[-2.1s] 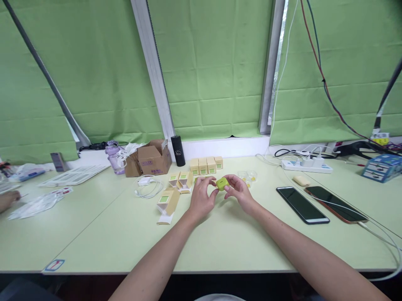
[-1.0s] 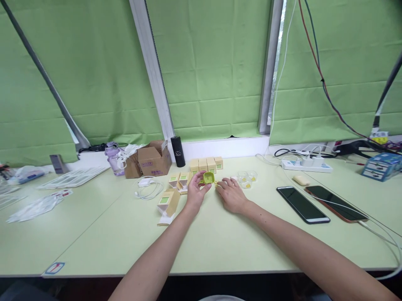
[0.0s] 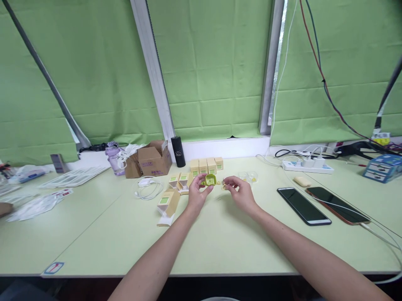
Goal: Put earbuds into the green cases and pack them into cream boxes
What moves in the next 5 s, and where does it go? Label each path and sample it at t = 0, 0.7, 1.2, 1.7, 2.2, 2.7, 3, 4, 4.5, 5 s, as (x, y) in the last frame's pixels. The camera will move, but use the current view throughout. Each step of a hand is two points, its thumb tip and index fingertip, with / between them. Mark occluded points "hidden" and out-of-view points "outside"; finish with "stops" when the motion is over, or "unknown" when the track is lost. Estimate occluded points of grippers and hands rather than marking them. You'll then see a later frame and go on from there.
green earbud case: (210, 180) (215, 183) (215, 183) (216, 184) (217, 185) (218, 187) (219, 188) (220, 190) (220, 191) (218, 187)
left hand: (214, 186)/(208, 175) (217, 189)/(213, 178) (218, 190)/(213, 178) (218, 190)/(214, 179) (218, 192)/(216, 180) (219, 194)/(218, 181) (219, 194)/(219, 182) (221, 196)/(221, 184) (221, 197)/(222, 185) (218, 193)/(219, 182)
right hand: (226, 185)/(223, 183) (230, 178)/(230, 184) (228, 180)/(227, 181) (224, 186)/(226, 183) (224, 187)/(223, 184) (226, 188)/(220, 186) (226, 188)/(220, 187) (227, 188)/(223, 190) (227, 189)/(223, 194) (228, 190)/(220, 186)

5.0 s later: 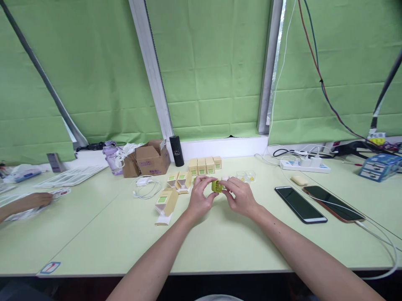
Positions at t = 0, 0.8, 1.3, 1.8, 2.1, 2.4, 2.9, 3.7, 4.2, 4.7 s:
left hand: (216, 193)/(217, 181) (220, 192)/(217, 179) (213, 186)/(215, 187) (214, 186)/(215, 190) stops

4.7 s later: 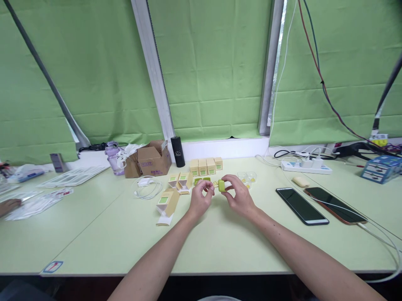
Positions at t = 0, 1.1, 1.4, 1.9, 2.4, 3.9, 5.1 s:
left hand: (214, 186)/(213, 191) (217, 192)/(218, 180) stops
right hand: (225, 191)/(220, 181) (225, 191)/(220, 181) (225, 191)/(219, 185) (226, 191)/(217, 185) (225, 191)/(218, 187) (227, 184)/(224, 183) (233, 177)/(230, 180)

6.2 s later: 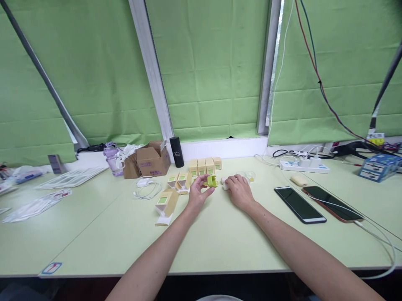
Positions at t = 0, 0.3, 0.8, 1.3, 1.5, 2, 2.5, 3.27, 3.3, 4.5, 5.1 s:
white rounded earbud piece: (225, 186) (226, 182) (227, 176) (226, 178) (225, 180) (226, 181) (225, 180) (221, 183) stops
right hand: (231, 188)/(225, 184) (229, 184)/(226, 179) (230, 176)/(228, 178) (226, 182)/(229, 177) (225, 184)/(228, 178) (224, 185)/(225, 177) (225, 181)/(223, 177) (219, 185)/(219, 183) (219, 184)/(218, 184) (219, 183)/(218, 182) (221, 182)/(219, 180)

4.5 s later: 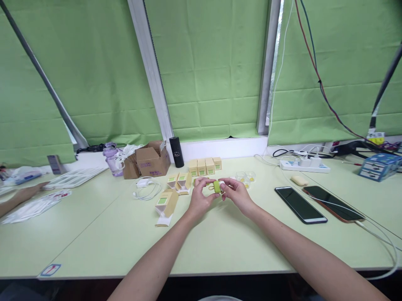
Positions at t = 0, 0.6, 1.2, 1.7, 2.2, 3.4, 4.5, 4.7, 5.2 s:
left hand: (218, 194)/(215, 182) (218, 190)/(217, 175) (216, 187)/(215, 175) (218, 186)/(216, 176) (218, 187)/(219, 178) (217, 184)/(214, 180) (221, 187)/(217, 181) stops
right hand: (219, 184)/(218, 182) (221, 182)/(219, 180) (220, 184)/(221, 184) (218, 191)/(216, 180) stops

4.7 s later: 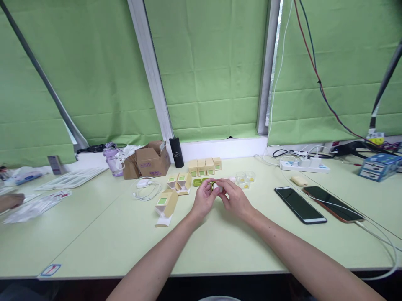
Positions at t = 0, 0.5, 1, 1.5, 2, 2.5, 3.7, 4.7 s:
green earbud case: (213, 186) (214, 186) (216, 185) (217, 184) (217, 187) (218, 187) (211, 179) (207, 178)
white rounded earbud piece: (217, 187) (217, 185) (220, 183) (220, 180) hidden hidden hidden hidden
clear plastic cover: (246, 184) (246, 184) (246, 184) hidden hidden hidden (245, 182) (221, 197)
left hand: (220, 187)/(217, 181) (221, 188)/(216, 180) (216, 185)/(214, 179) (212, 188)/(211, 177) (212, 192)/(220, 183) (216, 191)/(218, 181) (214, 184)/(209, 177) (208, 178)/(206, 177)
right hand: (221, 192)/(213, 184) (220, 192)/(217, 179) (222, 190)/(221, 179) (221, 186)/(223, 177) (222, 181)/(222, 181) (224, 179)/(222, 185) (248, 187)/(245, 186) (222, 201)/(220, 190)

